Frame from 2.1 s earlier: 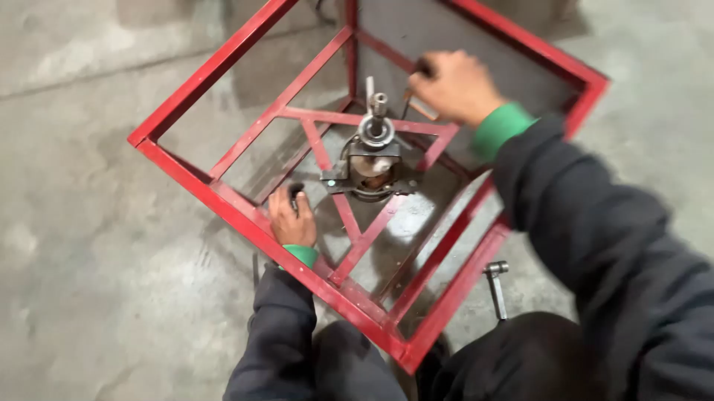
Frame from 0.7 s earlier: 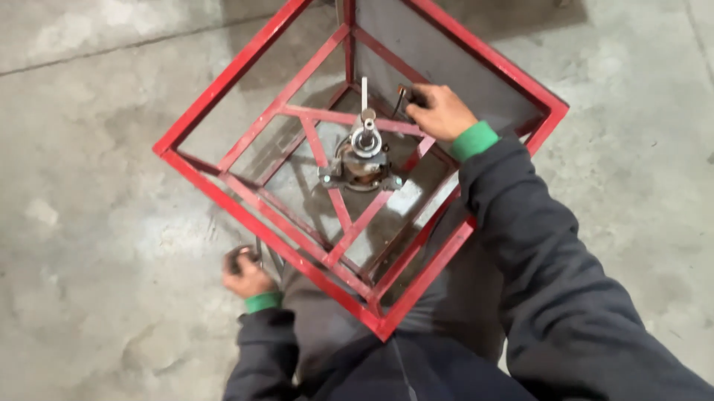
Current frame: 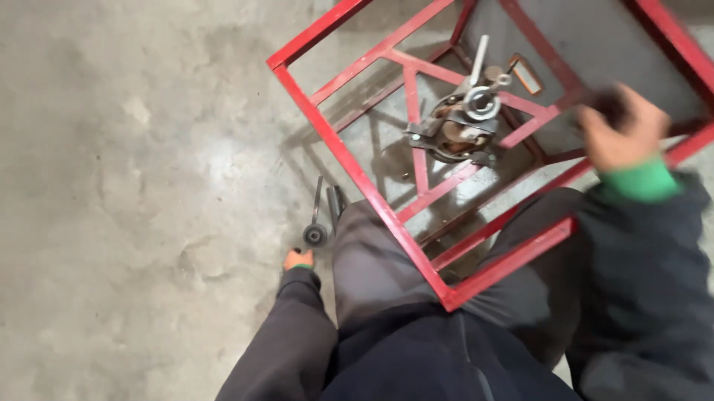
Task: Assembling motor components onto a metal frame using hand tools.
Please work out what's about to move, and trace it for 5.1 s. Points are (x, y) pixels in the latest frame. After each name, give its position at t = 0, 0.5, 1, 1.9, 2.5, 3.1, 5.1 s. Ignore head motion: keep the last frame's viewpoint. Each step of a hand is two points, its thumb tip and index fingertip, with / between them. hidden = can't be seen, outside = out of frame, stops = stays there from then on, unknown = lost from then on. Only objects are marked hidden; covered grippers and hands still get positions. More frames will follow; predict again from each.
red-handled pliers: hidden hidden (517, 337) (518, 337) (519, 337) (515, 365) hidden
left hand: (311, 246)/(297, 244) (335, 241)/(308, 225) (331, 222)/(311, 215) (327, 219)/(313, 213) (322, 220)/(314, 217) (325, 216)/(323, 215) (319, 207)/(309, 207)
right hand: (589, 113)/(590, 117) (674, 339)/(660, 331) (522, 333)/(528, 341) (533, 300)/(567, 309) (503, 330)/(518, 349) (509, 365)/(512, 362) (594, 162)/(590, 164)

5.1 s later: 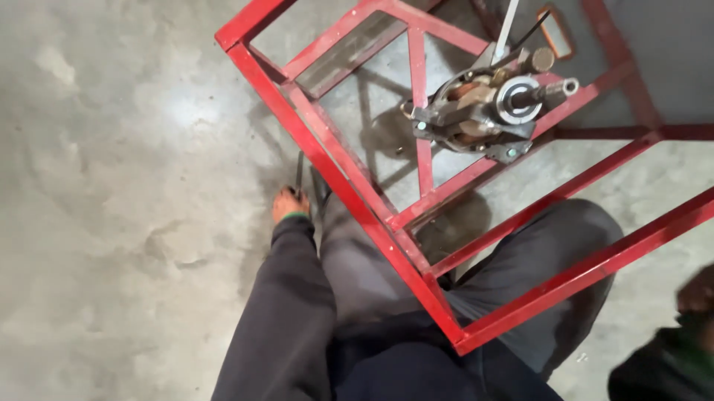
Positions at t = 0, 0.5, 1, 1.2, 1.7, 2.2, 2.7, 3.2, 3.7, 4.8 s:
small ball-peen hammer: hidden (615, 136) (613, 93) (601, 107) (620, 170) (484, 120) (498, 120) (509, 110) (504, 115) (503, 117)
left hand: (304, 191)/(292, 189) (307, 215)/(281, 204) (293, 206)/(267, 201) (204, 183)/(197, 187) (609, 230)/(614, 148) (496, 152)/(474, 115) (509, 145)/(489, 106) (526, 144)/(510, 94) (513, 146)/(501, 102) (510, 147)/(496, 108)
right hand: (711, 236)/(688, 220) (624, 146)/(591, 153) (597, 113)/(580, 102) (596, 121)/(576, 111) (630, 202)/(605, 160) (516, 122)/(517, 98) (517, 118)/(525, 94) (516, 119)/(518, 107) (523, 106)/(519, 103) (541, 99)/(531, 96)

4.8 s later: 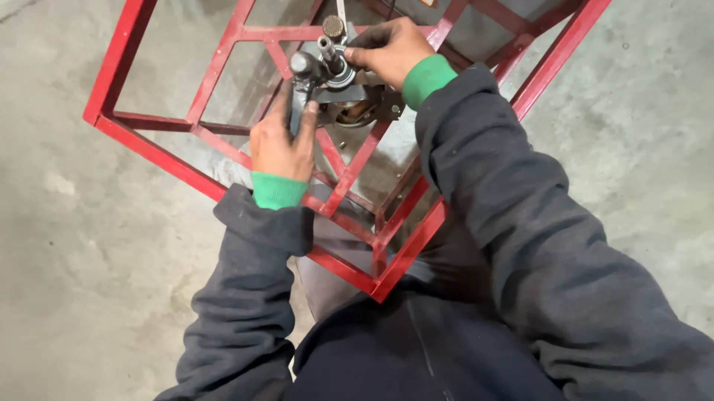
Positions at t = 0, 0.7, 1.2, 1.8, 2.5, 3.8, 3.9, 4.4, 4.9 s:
small ball-peen hammer: (303, 82) (295, 82) (295, 81) (294, 87) (296, 78) (272, 84) (304, 88) (294, 84) (288, 82)
left hand: (310, 104)/(290, 78) (314, 104)/(283, 88) (313, 99)/(291, 86) (315, 101)/(283, 87) (319, 103)/(280, 78) (303, 92)/(274, 81) (316, 103)/(286, 95) (313, 99)/(287, 87) (314, 101)/(280, 82)
right hand: (349, 53)/(352, 52) (346, 65)/(352, 66) (347, 73)/(359, 73) (350, 55)/(352, 61) (339, 79)/(339, 46) (343, 70)/(347, 51) (343, 72)/(345, 54) (345, 78)/(344, 79) (344, 73)/(342, 58)

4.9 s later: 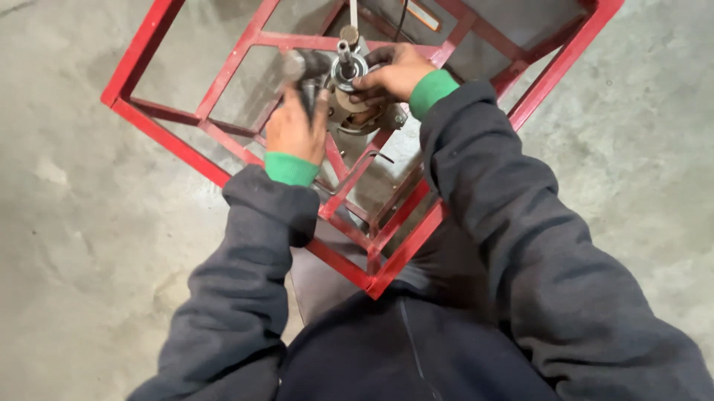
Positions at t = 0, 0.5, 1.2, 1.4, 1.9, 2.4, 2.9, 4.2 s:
small ball-peen hammer: (305, 80) (317, 92) (304, 80) (312, 82) (319, 85) (307, 79) (319, 82) (298, 79)
left hand: (328, 100)/(297, 80) (334, 114)/(301, 95) (326, 97)/(298, 76) (333, 107)/(299, 85) (332, 102)/(304, 95) (328, 101)/(301, 80) (335, 107)/(302, 81) (316, 90)/(305, 93)

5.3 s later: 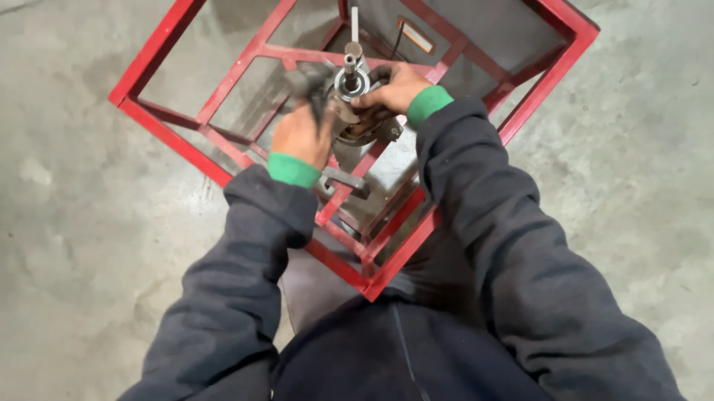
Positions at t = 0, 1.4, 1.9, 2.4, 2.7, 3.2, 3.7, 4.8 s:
small ball-peen hammer: (312, 87) (261, 279) (242, 214) (220, 249) (235, 235) (176, 196) hidden hidden
motor rotor with shaft and bearing: (351, 84) (353, 87) (355, 87) (359, 88) (366, 92) (361, 92) stops
left hand: (326, 103)/(314, 103) (269, 278)/(255, 290) (246, 212)/(241, 218) (227, 248)/(219, 261) (240, 235)/(229, 242) (291, 89)/(293, 86) (345, 86)/(350, 88) (341, 90)/(348, 93)
right hand: (354, 104)/(359, 88) (367, 80)/(365, 83) (372, 89)/(368, 88) (376, 83)/(369, 73) (380, 84)/(377, 88) (380, 85)/(376, 83) (373, 87)/(372, 93) (377, 88)/(368, 102)

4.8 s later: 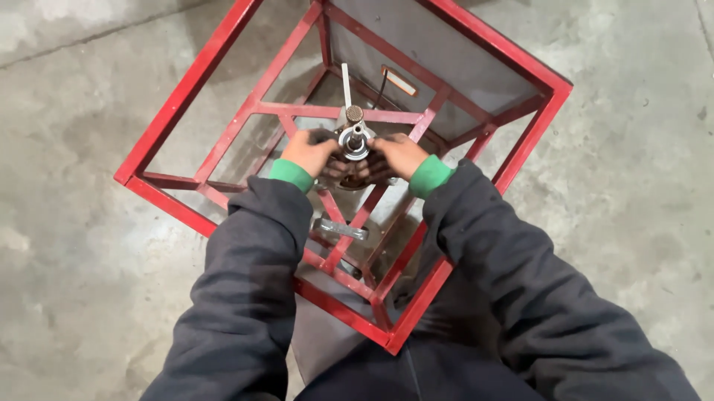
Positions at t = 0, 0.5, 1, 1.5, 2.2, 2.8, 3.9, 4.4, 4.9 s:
left hand: (339, 147)/(345, 148) (344, 146)/(346, 149) (341, 142)/(346, 141) (339, 139)/(344, 140) (347, 132)/(343, 139) (343, 134)/(342, 137) (339, 135)/(345, 139) (342, 137)/(332, 133) (343, 136)/(343, 137)
right hand: (372, 141)/(364, 153) (367, 139)/(366, 143) (364, 144)/(361, 145) (376, 132)/(363, 138) stops

